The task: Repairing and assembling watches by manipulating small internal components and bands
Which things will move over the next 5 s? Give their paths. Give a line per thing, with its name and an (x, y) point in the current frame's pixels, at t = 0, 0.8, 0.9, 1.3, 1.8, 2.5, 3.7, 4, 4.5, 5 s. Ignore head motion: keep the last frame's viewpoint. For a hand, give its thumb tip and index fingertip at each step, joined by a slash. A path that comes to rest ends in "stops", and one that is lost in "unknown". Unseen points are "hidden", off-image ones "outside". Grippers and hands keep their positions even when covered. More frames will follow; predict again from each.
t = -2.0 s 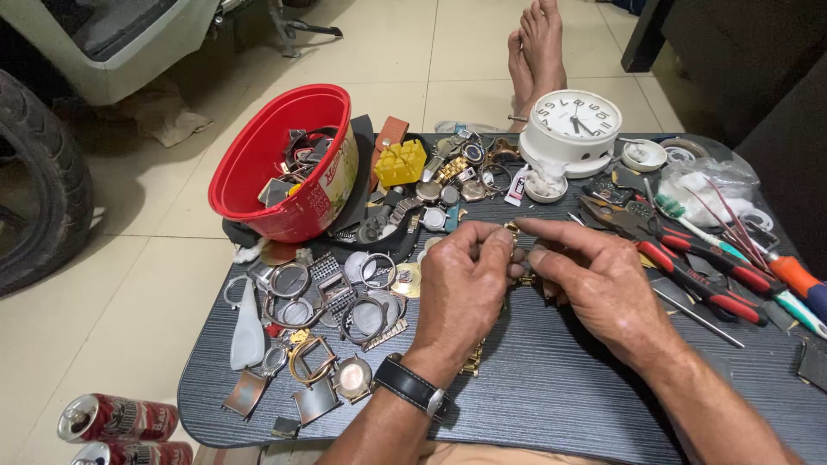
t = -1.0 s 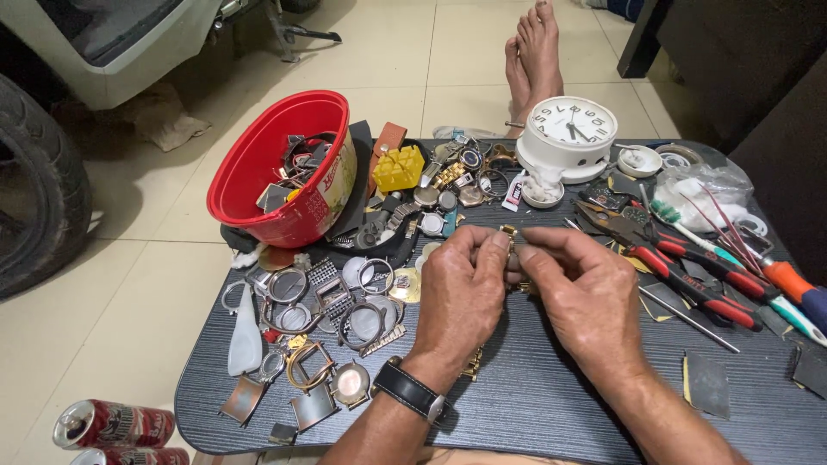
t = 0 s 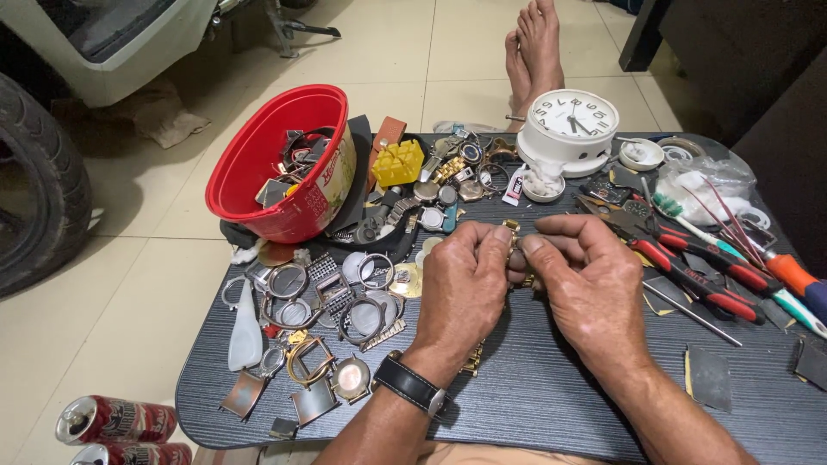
left hand: (506, 236)/(511, 247) (506, 235)/(513, 251) (508, 235)/(513, 249) (510, 233)/(514, 250) (512, 238)/(519, 258) (511, 243)/(518, 266) (510, 237)/(520, 260) (512, 242)/(518, 268) stops
right hand: (531, 248)/(536, 231) (529, 250)/(534, 236) (530, 249)/(534, 236) (529, 251)/(535, 236) (530, 256)/(538, 240) (533, 261)/(529, 242) (542, 259)/(547, 230) (543, 264)/(549, 230) (534, 265)/(538, 247) (525, 266)/(518, 239)

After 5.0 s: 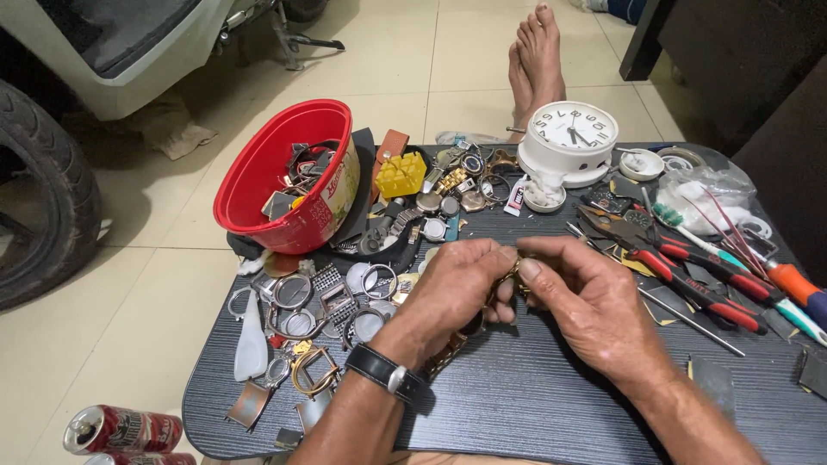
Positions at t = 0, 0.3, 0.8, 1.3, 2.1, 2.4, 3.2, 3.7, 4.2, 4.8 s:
gold metal-band wristwatch: (509, 274) (513, 275) (495, 281) (527, 295) (533, 288) (535, 289) (534, 289) (531, 291) (534, 291) (528, 297)
small watchmaker's hammer: (664, 305) (664, 305) (664, 305) (650, 302) (590, 279) (585, 282) (586, 284) (572, 299) (581, 288) (590, 272)
left hand: (509, 254)/(513, 282) (504, 267)/(504, 303) (496, 284)/(498, 289) (523, 300)/(519, 305) (525, 298)/(521, 292) (525, 297)/(522, 295) (528, 298)/(522, 296) stops
right hand: (525, 278)/(519, 251) (527, 279)/(520, 270) (556, 284)/(561, 273) (586, 254)/(590, 248) (606, 300)/(609, 292) (603, 305)/(601, 293) (601, 311)/(603, 298) (587, 324)/(588, 314) (600, 313)/(598, 303) (605, 290)/(610, 283)

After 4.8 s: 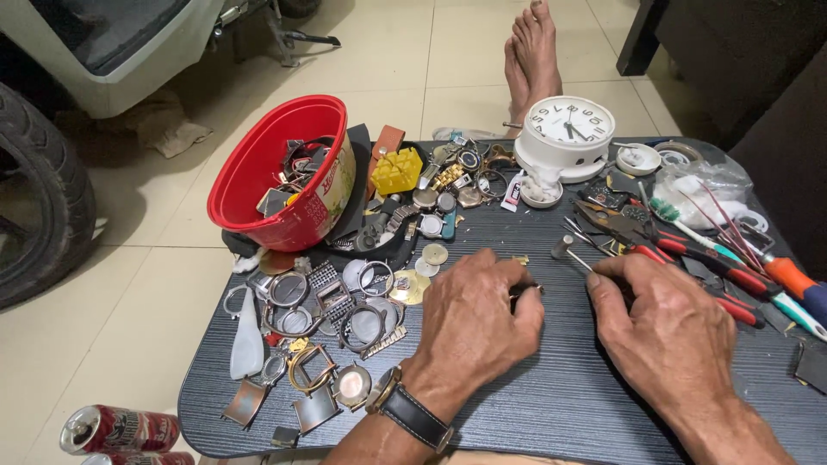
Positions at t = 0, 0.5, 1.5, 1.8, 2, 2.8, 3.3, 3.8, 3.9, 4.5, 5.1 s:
gold metal-band wristwatch: (525, 292) (528, 284) (523, 286) (528, 284) (517, 261) (534, 260) (489, 271) (508, 308) (515, 299) (480, 282) (492, 243)
small watchmaker's hammer: (587, 266) (574, 288) (573, 295) (590, 279) (602, 266) (673, 331) (673, 331) (673, 331) (673, 331) (592, 272) (653, 331)
red and black pliers: (668, 252) (668, 252) (668, 252) (668, 252) (668, 252) (668, 252) (668, 252) (668, 252) (668, 252) (668, 252) (608, 231)
left hand: (528, 294)/(525, 291) (535, 293)/(523, 292) (519, 292)/(516, 289) (521, 291)/(517, 290) (510, 262)/(507, 264) (527, 278)/(535, 267) (432, 220)/(438, 215) (530, 311)/(492, 294) (511, 305)/(510, 305) (481, 246)/(487, 246) (498, 254)/(498, 245)
right hand: (602, 284)/(607, 277) (592, 314)/(590, 303) (589, 317)/(590, 306) (607, 303)/(610, 292) (624, 288)/(623, 283) (559, 262)/(554, 239) (519, 298)/(513, 278) (528, 311)/(523, 300) (535, 310)/(507, 296) (609, 282)/(625, 290) (628, 252)/(640, 218)

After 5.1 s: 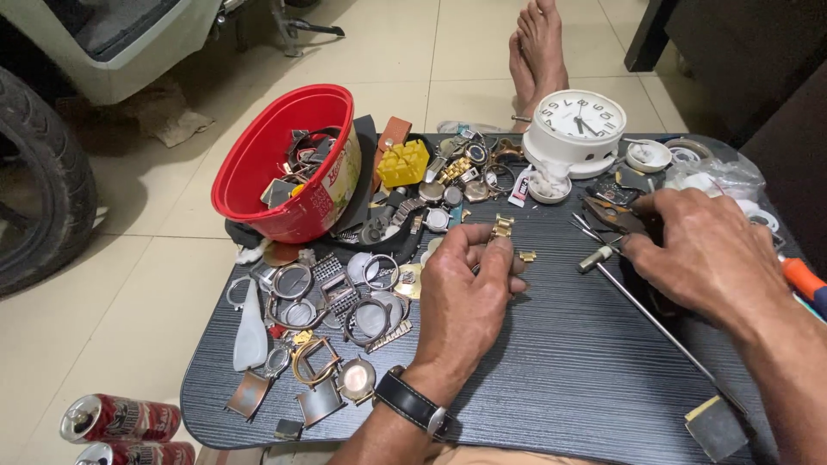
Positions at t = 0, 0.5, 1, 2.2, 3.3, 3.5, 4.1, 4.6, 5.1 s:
gold metal-band wristwatch: (500, 235) (502, 233) (504, 234) (500, 233) (495, 230) (495, 228) (493, 228) (494, 229) (468, 221)
small watchmaker's hammer: (662, 328) (662, 328) (662, 328) (662, 328) (582, 287) (683, 339) stops
red and black pliers: (627, 222) (690, 258) (685, 279) (698, 273) (698, 273) (662, 237) (652, 240) (684, 262) (684, 262)
left hand: (506, 246)/(507, 238) (510, 246)/(507, 235) (511, 245)/(511, 238) (509, 246)/(507, 237) (501, 243)/(501, 236) (501, 241)/(498, 232) (498, 242)/(494, 231) (499, 242)/(497, 233) (470, 233)/(475, 227)
right hand: (637, 248)/(650, 214) (651, 242)/(665, 196) (630, 210)/(661, 201) (642, 197)/(659, 194) (592, 279)/(601, 264) (628, 251)/(653, 219) (668, 232)/(658, 223) (643, 282)/(620, 264) (535, 299)/(540, 266)

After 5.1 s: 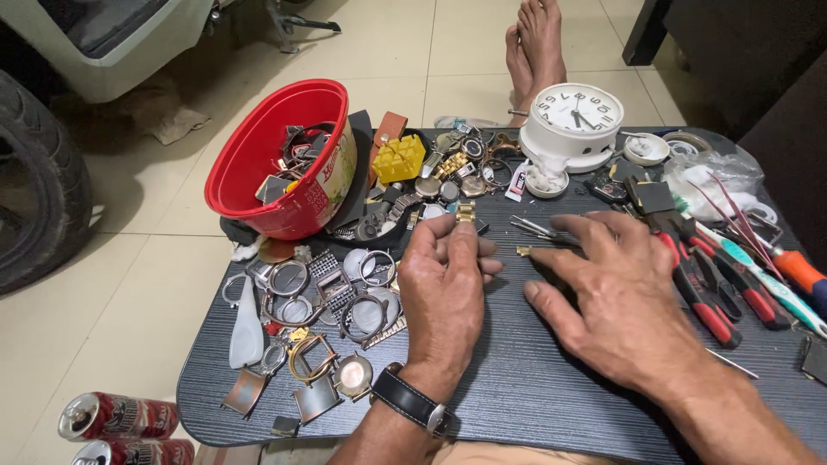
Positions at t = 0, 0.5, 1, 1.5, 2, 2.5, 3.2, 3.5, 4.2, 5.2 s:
gold metal-band wristwatch: (464, 217) (455, 216) (473, 219) (495, 238) (504, 239) (503, 240) (508, 244) (510, 246) (504, 236) (516, 244)
small gold band link: (523, 251) (520, 253) (517, 246) (515, 239) (512, 231) (510, 235) (511, 236) (513, 238) hidden hidden
left hand: (466, 229)/(471, 223) (456, 227)/(459, 221) (477, 232)/(479, 231) (488, 237)/(497, 237) (498, 240)/(508, 256) (496, 241)/(506, 252) (502, 242)/(509, 259) (504, 246)/(511, 262) (501, 238)/(506, 241) (507, 246)/(511, 253)
right hand: (533, 296)/(537, 263) (522, 267)/(524, 247) (522, 260)/(539, 265) (546, 229)/(548, 217) (520, 241)/(506, 248) (530, 244)/(517, 248) (527, 239)/(515, 246) (528, 241)/(517, 250) (520, 275)/(511, 262) (533, 260)/(529, 246)

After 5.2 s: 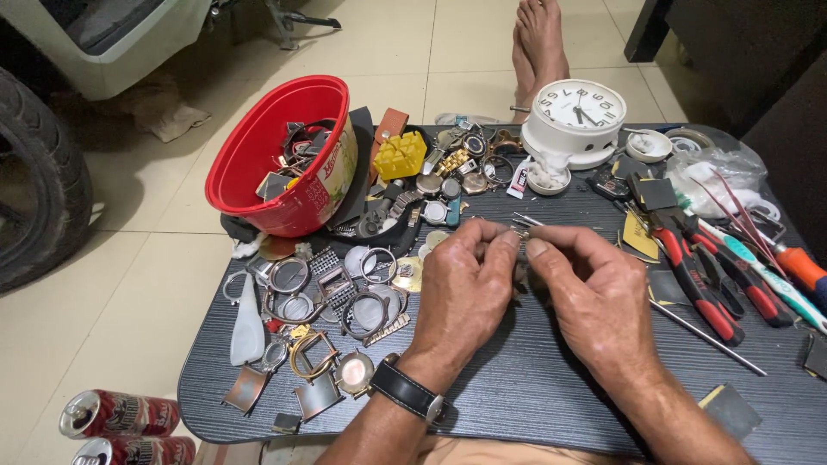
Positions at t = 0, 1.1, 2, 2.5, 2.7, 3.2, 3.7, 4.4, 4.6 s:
gold metal-band wristwatch: (519, 240) (513, 231) (507, 237) (513, 235) (513, 234) (503, 232) (495, 228) stops
left hand: (510, 242)/(514, 249) (513, 235)/(516, 242) (497, 236)/(511, 237) (509, 245)/(508, 228) (504, 247)/(510, 228) (495, 235)/(508, 241) (492, 233)/(498, 235) (488, 225)/(500, 245) (482, 221)/(498, 235)
right hand: (537, 256)/(532, 242) (606, 246)/(611, 237) (549, 236)/(542, 236) (528, 243)/(519, 245) (531, 239)/(521, 243) (542, 241)/(535, 237) (547, 229)/(560, 225) (541, 245)/(531, 237) (527, 251)/(520, 231)

